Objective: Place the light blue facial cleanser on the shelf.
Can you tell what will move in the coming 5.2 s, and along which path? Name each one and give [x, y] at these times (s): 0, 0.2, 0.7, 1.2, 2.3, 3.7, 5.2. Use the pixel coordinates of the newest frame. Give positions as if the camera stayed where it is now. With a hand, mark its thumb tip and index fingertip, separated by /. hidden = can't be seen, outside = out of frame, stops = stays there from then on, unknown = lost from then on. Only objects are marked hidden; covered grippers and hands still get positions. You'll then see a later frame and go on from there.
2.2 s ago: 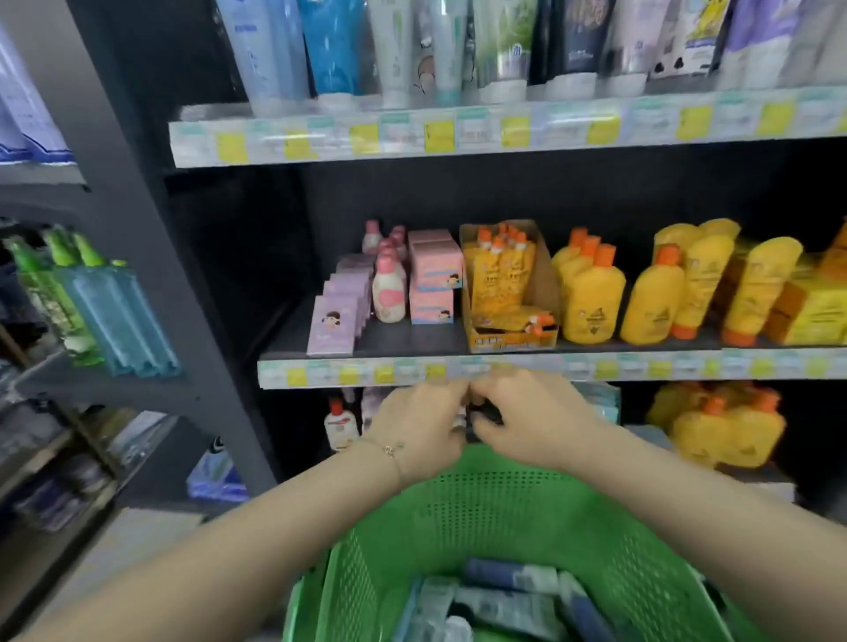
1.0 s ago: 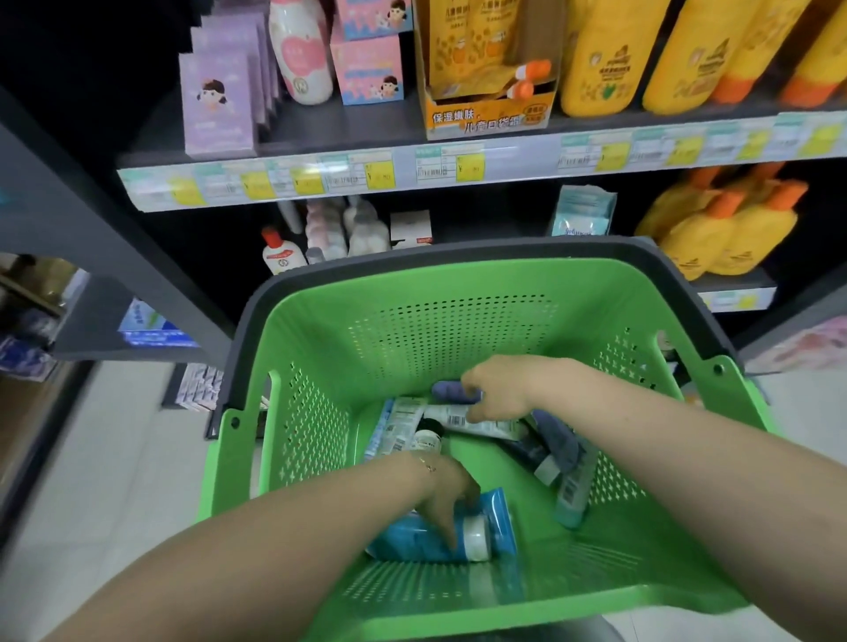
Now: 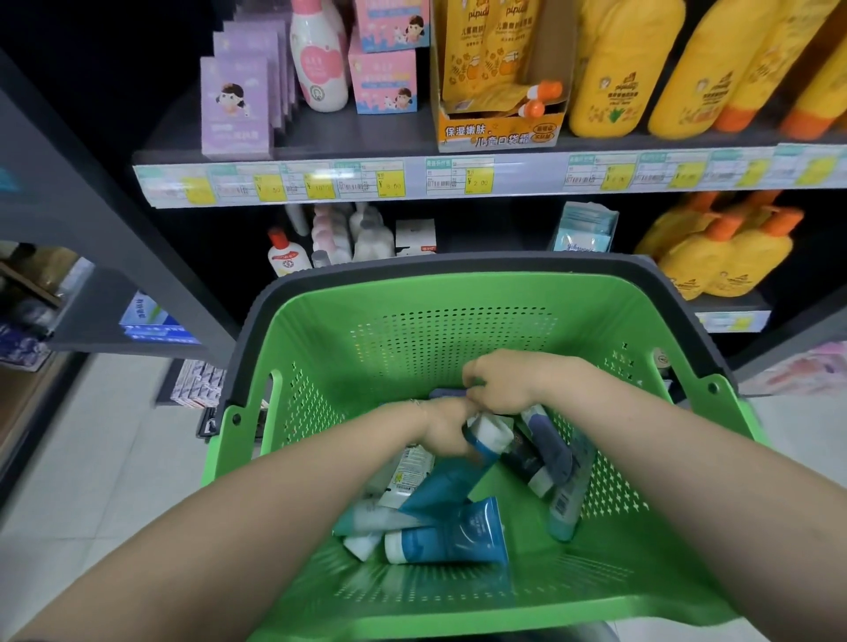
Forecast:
blue cleanser tube with white cap: [450, 479] [447, 450] [445, 370] [454, 275] outside hidden outside
left hand: [486, 464]/[488, 420] [479, 438]/[485, 389] [437, 348]/[438, 303] [402, 295]/[391, 241] outside unknown
right hand: [468, 390]/[469, 392] [471, 371]/[463, 370] [454, 364]/[460, 311] [483, 265]/[496, 254] outside outside unknown

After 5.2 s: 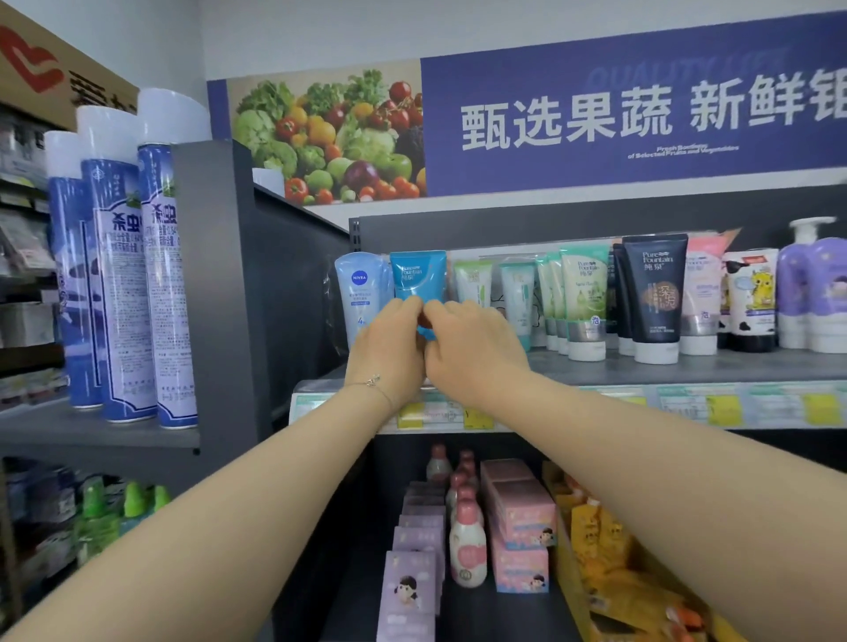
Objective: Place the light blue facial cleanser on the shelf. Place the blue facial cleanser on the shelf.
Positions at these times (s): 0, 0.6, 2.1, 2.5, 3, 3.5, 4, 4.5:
left hand: [419, 332]/[424, 326] [534, 508]/[520, 500] outside outside outside outside outside outside
right hand: [431, 328]/[424, 317] [575, 505]/[565, 489] outside outside outside outside outside outside

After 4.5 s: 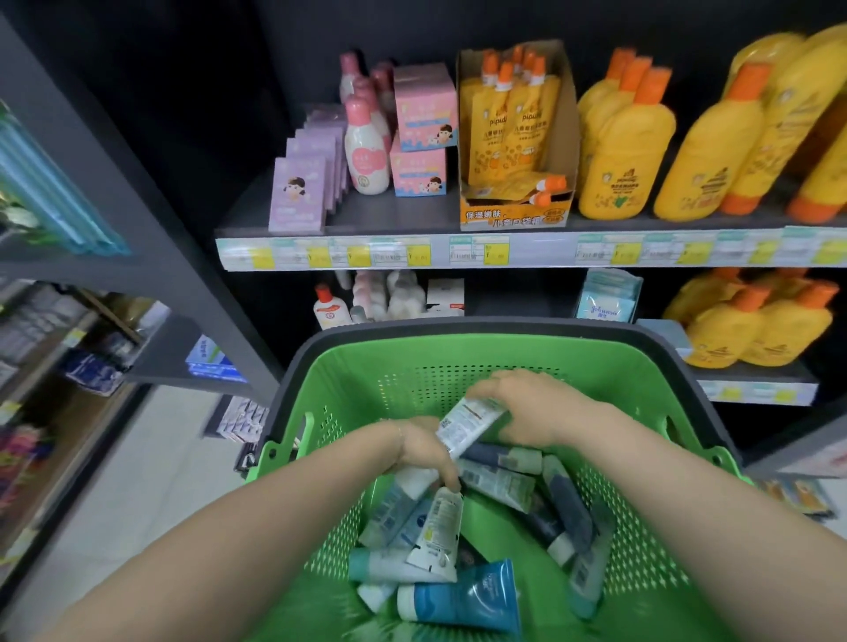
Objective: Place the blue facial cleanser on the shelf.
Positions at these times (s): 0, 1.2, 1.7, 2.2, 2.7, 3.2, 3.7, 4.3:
white and pale green cleanser tube: [457, 437] [408, 185] outside outside outside outside outside outside
left hand: [453, 492]/[457, 458] [444, 229]/[425, 177] outside outside outside outside outside outside
right hand: [503, 425]/[458, 402] [437, 219]/[445, 203] outside outside outside outside outside outside

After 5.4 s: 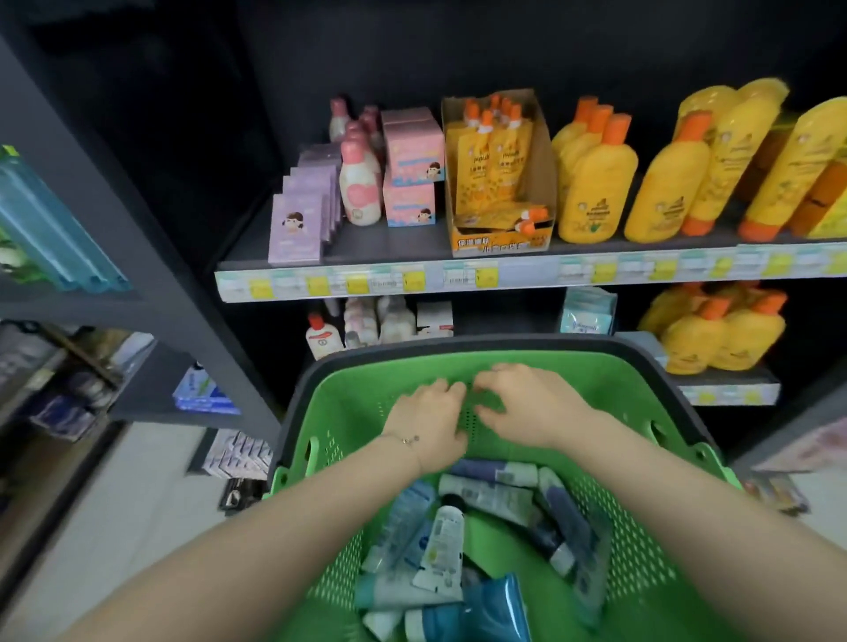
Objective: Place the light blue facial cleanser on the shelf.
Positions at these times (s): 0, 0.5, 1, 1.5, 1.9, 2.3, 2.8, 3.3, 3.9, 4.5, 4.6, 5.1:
white tube with yellow cartoon cow and black cap: [443, 545] [443, 545] [449, 529] [453, 509] [457, 491] [468, 427] [481, 297] [582, 50] outside outside outside outside
left hand: [459, 425]/[459, 395] [449, 524]/[455, 497] [450, 611]/[472, 560] [438, 528]/[474, 516] [450, 488]/[471, 460] [464, 415]/[465, 397] [482, 353]/[464, 304] [557, 160]/[534, 132] outside outside outside outside
right hand: [472, 400]/[472, 386] [476, 464]/[489, 454] [472, 463]/[481, 453] [471, 463]/[475, 450] [484, 445]/[479, 431] [469, 468]/[456, 422] [469, 348]/[460, 314] [552, 125]/[553, 102] outside outside outside outside

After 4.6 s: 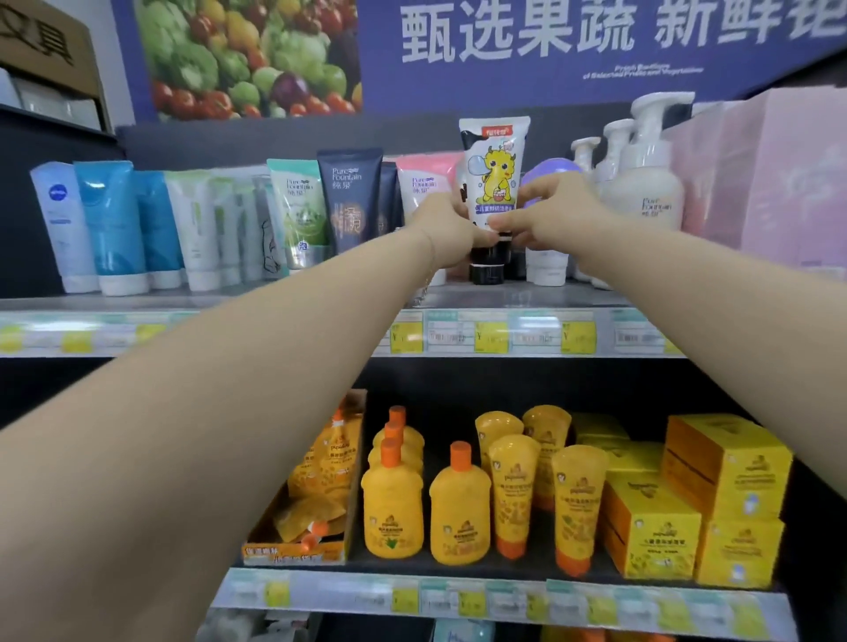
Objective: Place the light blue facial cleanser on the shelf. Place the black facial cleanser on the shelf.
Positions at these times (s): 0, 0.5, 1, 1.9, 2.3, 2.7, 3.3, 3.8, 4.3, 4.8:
white tube with yellow cartoon cow and black cap: [492, 185] [490, 221] [485, 228] stops
left hand: [497, 242]/[488, 229] [498, 271]/[479, 260] [437, 230]/[438, 224] [186, 480]/[185, 467] outside/[173, 629] outside outside outside outside outside
right hand: [486, 226]/[494, 214] [476, 260]/[493, 253] [473, 222]/[482, 222] [168, 490]/[195, 475] outside/[170, 636] outside outside outside outside outside

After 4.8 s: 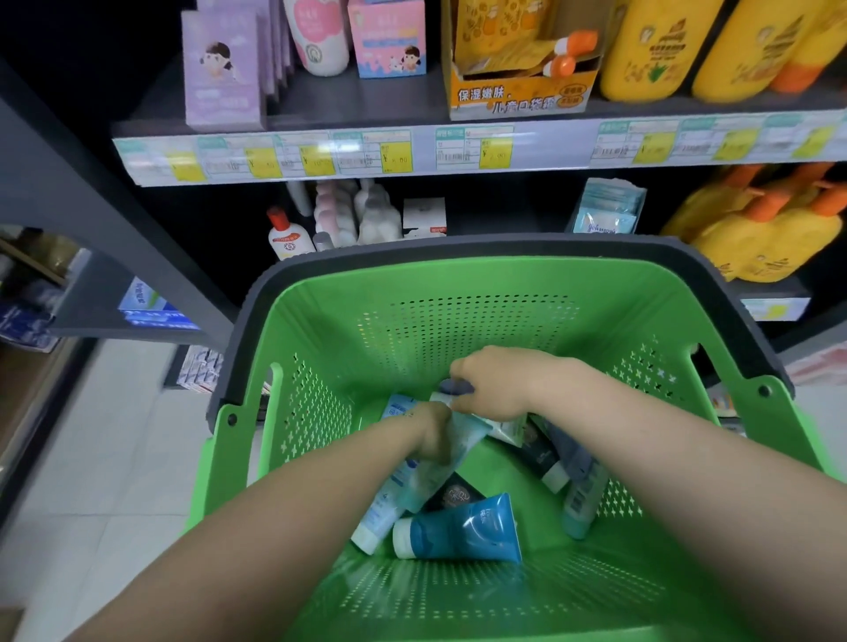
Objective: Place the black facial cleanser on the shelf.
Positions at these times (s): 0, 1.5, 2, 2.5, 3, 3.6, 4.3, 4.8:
light blue cleanser tube with teal cap: [443, 459] outside hidden hidden hidden outside outside outside
left hand: [449, 457]/[449, 426] outside unknown
right hand: [453, 398]/[468, 393] outside unknown

